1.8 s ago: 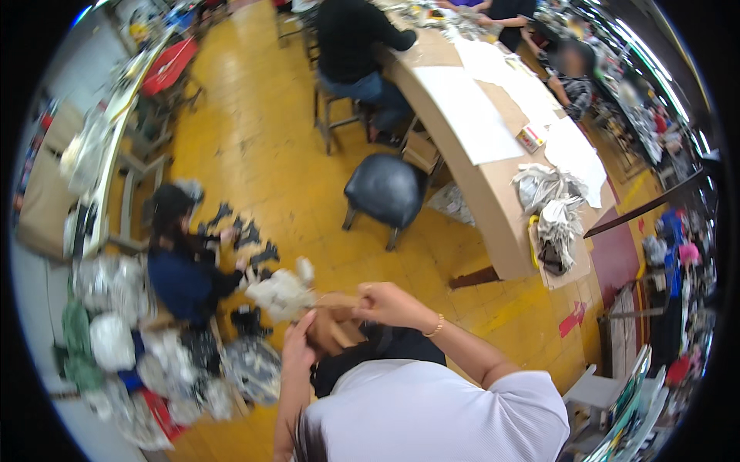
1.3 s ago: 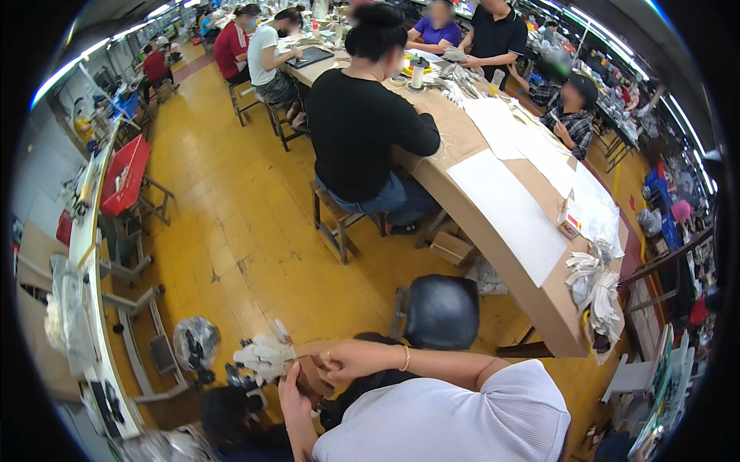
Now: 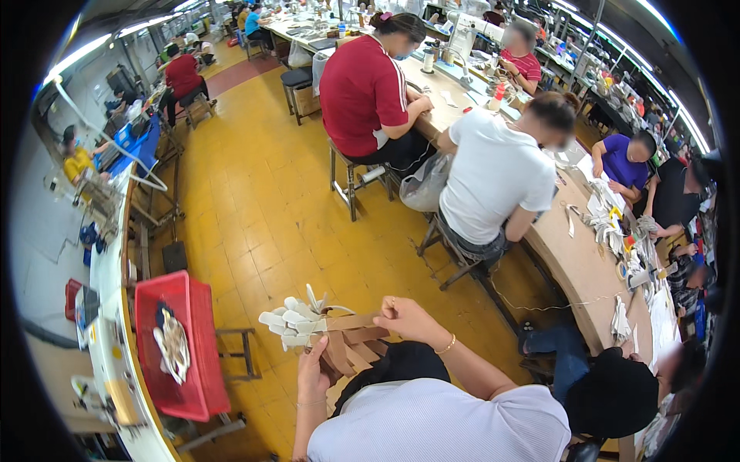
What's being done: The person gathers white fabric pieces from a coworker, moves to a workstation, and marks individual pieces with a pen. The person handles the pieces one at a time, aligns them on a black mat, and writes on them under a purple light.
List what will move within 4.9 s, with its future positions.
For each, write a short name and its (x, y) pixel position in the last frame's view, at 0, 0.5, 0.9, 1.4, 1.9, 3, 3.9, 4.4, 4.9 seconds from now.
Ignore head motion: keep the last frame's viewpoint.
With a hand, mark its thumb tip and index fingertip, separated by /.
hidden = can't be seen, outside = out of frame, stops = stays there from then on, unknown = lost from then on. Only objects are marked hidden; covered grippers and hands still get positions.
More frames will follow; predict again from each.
bunch of tan and white straps: (325, 333) (213, 234) (242, 132) (235, 85) (276, 55) (303, 37) (307, 47) (289, 47) (286, 35)
left hand: (319, 340)/(320, 332) (205, 222)/(210, 224) (235, 120)/(239, 124) (234, 81)/(236, 86) (272, 45)/(275, 49) (303, 34)/(302, 38) (303, 43)/(306, 46) (284, 41)/(287, 46) (282, 32)/(284, 34)
right hand: (371, 320)/(391, 316) (230, 178)/(237, 175) (257, 102)/(262, 105) (250, 63)/(252, 66) (288, 43)/(290, 45) (318, 57)/(324, 55) stops

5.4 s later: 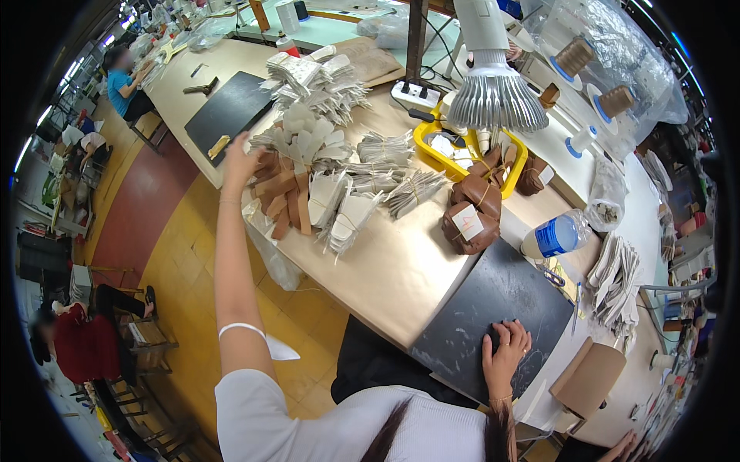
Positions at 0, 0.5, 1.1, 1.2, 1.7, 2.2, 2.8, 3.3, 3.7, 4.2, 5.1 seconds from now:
curved brown cardboard sheet: (589, 378) (589, 378) (589, 378) (589, 378) (589, 378) (584, 379) (590, 396) (601, 400) stops
right hand: (488, 339)/(497, 328) (485, 336)/(495, 325) (479, 335)/(488, 324) (479, 335)/(488, 324) (477, 346)/(485, 330) (559, 428)/(595, 403) (573, 438)/(605, 418) (618, 287)/(635, 293) (618, 273)/(628, 288) (616, 275)/(616, 294) (623, 282)/(623, 285)

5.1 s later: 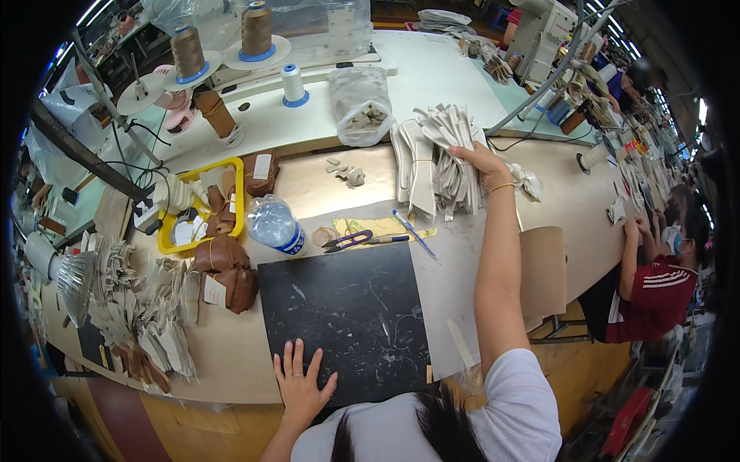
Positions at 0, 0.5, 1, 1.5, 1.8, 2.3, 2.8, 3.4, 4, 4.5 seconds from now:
thick bundle of white strips: (449, 156) (489, 154) (510, 201) (382, 329) (349, 345) (327, 348) (323, 345) (334, 350) (333, 348) (327, 350)
thin bundle of shiny white strips: hidden hidden (532, 200) (404, 331) (364, 341) (346, 338) (390, 337) (372, 332) (388, 325) (422, 313)
left hand: (332, 377)/(318, 354) (331, 377)/(318, 354) (328, 358)/(309, 330) (375, 340)/(382, 320) (319, 347)/(345, 324) (330, 367)/(334, 327) (319, 370)/(348, 333) (348, 371)/(351, 334) (337, 373)/(360, 337) (324, 372)/(359, 345)
right hand: (446, 149)/(460, 144) (516, 160)/(499, 143) (539, 225)/(507, 187) (427, 332)/(380, 309) (366, 373)/(353, 320) (345, 389)/(362, 316) (390, 333)/(374, 316) (357, 343)/(370, 290) (382, 331)/(386, 290) (429, 310)/(418, 282)

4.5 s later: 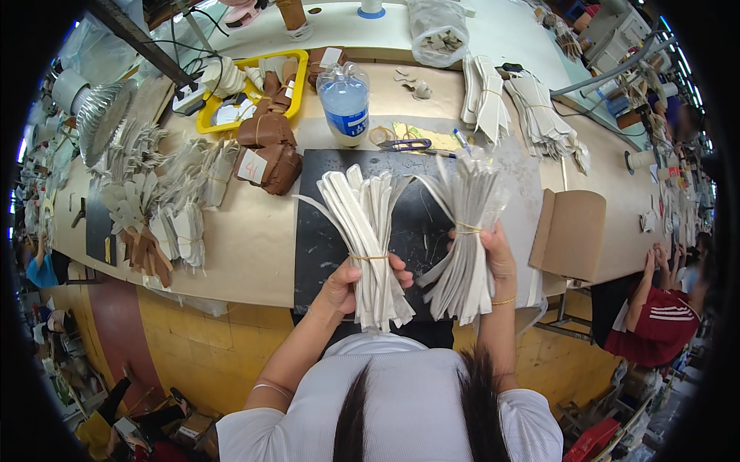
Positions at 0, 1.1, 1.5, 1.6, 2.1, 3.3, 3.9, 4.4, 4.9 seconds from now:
thick bundle of white strips: (365, 247) (367, 254) (363, 249) (363, 248) (340, 255) (361, 254) (364, 254) (356, 257) (358, 256)
thin bundle of shiny white strips: (468, 234) (386, 222) hidden hidden hidden (396, 264) (392, 238) (400, 229) (415, 217)
single shiny white strip: hidden (405, 234) (469, 242) (469, 239) (458, 232) (424, 240) stops
left hand: (355, 271)/(396, 253) (340, 263)/(386, 242) (337, 258)/(376, 233) (332, 256)/(372, 232) (305, 253)/(342, 231) (333, 235)/(370, 221) (358, 232)/(374, 227) (335, 230)/(370, 222) (333, 234)/(375, 230)
right hand: (481, 229)/(469, 204) (418, 254)/(436, 203) (457, 229)/(461, 221) (462, 221)/(467, 213) (457, 202)/(463, 197) (364, 237)/(366, 197) (365, 237)/(374, 179) (385, 222)/(386, 177) (418, 210)/(408, 177)

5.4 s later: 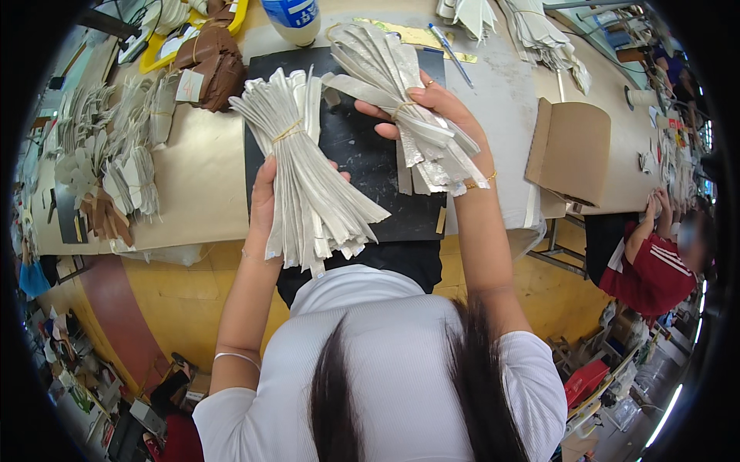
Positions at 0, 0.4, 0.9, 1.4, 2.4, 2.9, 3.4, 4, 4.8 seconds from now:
thick bundle of white strips: (301, 171) (303, 172) (289, 163) (287, 157) (278, 156) stops
thin bundle of shiny white strips: (405, 110) (404, 107) (450, 91) (374, 132) (373, 126) (375, 122) (376, 126) stops
left hand: (258, 157)/(313, 147) (259, 157)/(314, 150) (289, 155)/(297, 144) (287, 147)/(228, 129) (372, 143)/(368, 136) (378, 152)/(375, 146) (375, 145)/(372, 139) (370, 128)/(363, 128) (332, 74)/(327, 56)
right hand: (413, 90)/(386, 58) (412, 90)/(386, 55) (466, 78)/(440, 32) (370, 123)/(389, 89) (395, 104)/(403, 99) (394, 104)/(402, 103) (527, 81)/(526, 76) (399, 140)/(404, 147) (393, 132)/(397, 126)

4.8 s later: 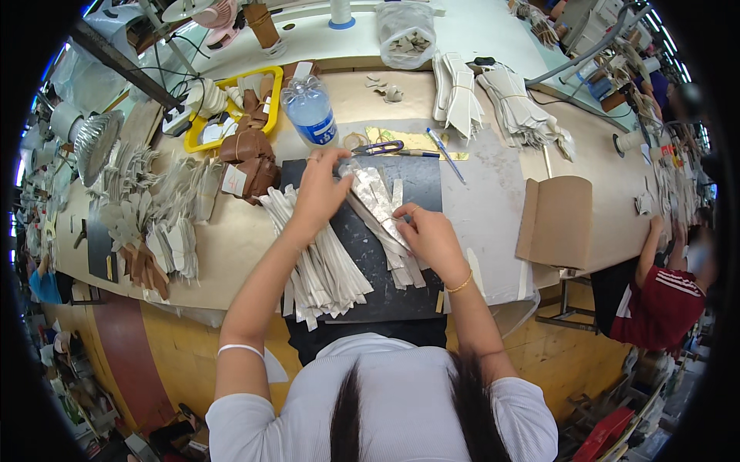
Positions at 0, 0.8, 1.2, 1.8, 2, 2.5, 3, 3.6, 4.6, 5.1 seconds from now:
thin bundle of shiny white strips: (383, 222) (391, 209) (393, 209) (384, 215) (365, 207) (401, 252) (378, 246) (421, 220) (520, 176) (542, 134)
left hand: (348, 176)/(344, 159) (398, 195)/(409, 203) (416, 224)/(418, 196) (398, 224)/(404, 209) (389, 222)/(387, 197) (409, 283)/(405, 251) (393, 245)/(380, 233) (416, 232)/(412, 200) (268, 261)/(265, 249) (302, 242)/(278, 237)
right hand: (398, 224)/(402, 218) (406, 207)/(410, 204) (413, 211)/(417, 211) (511, 226)/(504, 243) (504, 207)/(494, 187) (450, 258)/(445, 192) (411, 306)/(399, 210) (416, 239)/(406, 220) (514, 171)/(520, 172) (537, 136)/(542, 134)

